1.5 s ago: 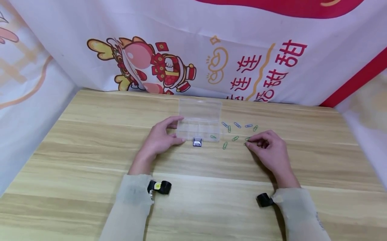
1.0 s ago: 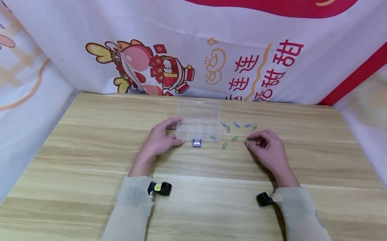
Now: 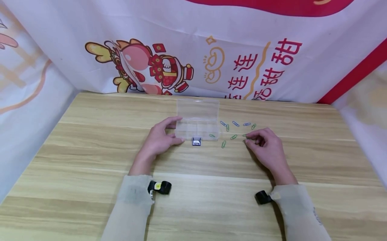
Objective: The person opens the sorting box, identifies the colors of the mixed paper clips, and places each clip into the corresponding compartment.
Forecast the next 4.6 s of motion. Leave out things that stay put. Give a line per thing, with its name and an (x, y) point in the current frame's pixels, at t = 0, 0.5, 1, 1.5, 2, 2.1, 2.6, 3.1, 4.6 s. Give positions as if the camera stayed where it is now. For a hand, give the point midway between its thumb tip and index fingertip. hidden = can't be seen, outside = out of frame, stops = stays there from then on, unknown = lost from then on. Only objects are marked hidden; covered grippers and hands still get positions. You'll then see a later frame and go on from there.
green paper clip: (245, 135) (245, 135) (246, 135) (246, 136) (246, 133) (246, 133) (221, 133) (215, 134) hidden
right hand: (243, 138) (244, 140) (244, 140) (244, 136) (246, 130) (245, 130) (220, 131) (215, 132) (219, 131)

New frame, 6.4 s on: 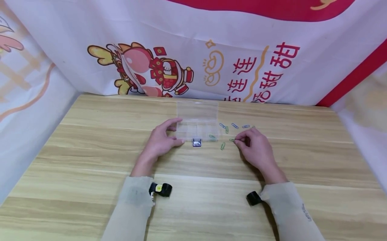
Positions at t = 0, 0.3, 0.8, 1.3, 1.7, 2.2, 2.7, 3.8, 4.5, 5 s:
green paper clip: (233, 141) (233, 140) (238, 131) (238, 131) (226, 131) (213, 133) (213, 135) hidden hidden hidden
right hand: (234, 140) (234, 141) (238, 131) (237, 130) (226, 131) (213, 132) (214, 132) (225, 136) (221, 142) (222, 142)

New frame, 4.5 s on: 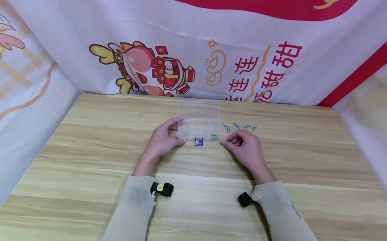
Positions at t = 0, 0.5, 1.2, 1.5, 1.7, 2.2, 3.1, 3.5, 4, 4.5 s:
green paper clip: hidden hidden (228, 139) (229, 134) (228, 134) (224, 133) (215, 133) (216, 133) stops
right hand: (223, 141) (223, 141) (228, 137) (230, 132) (229, 132) (225, 132) (216, 131) (218, 131) (215, 134) (215, 135)

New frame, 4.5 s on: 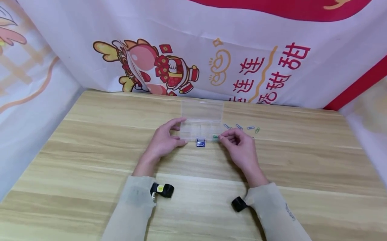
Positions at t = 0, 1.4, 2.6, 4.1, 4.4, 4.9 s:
green paper clip: (217, 137) hidden (249, 138) stops
right hand: (218, 136) (225, 133) (250, 138) stops

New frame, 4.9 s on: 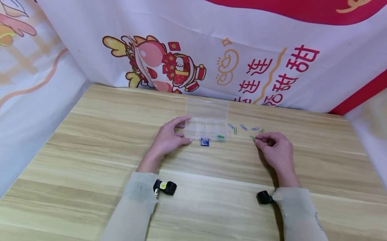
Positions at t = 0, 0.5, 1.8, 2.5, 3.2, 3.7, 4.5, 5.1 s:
green paper clip: (252, 138) (253, 137) (245, 131) (222, 138) stops
right hand: (253, 138) (253, 138) (244, 132) (223, 141) (223, 135) stops

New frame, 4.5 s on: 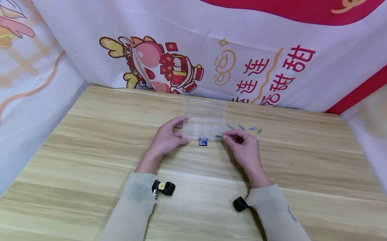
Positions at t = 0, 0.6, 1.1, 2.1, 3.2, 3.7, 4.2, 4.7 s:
right hand: (221, 136) (221, 135) (220, 136) (227, 132) (260, 129) (259, 130) (260, 131) (265, 128)

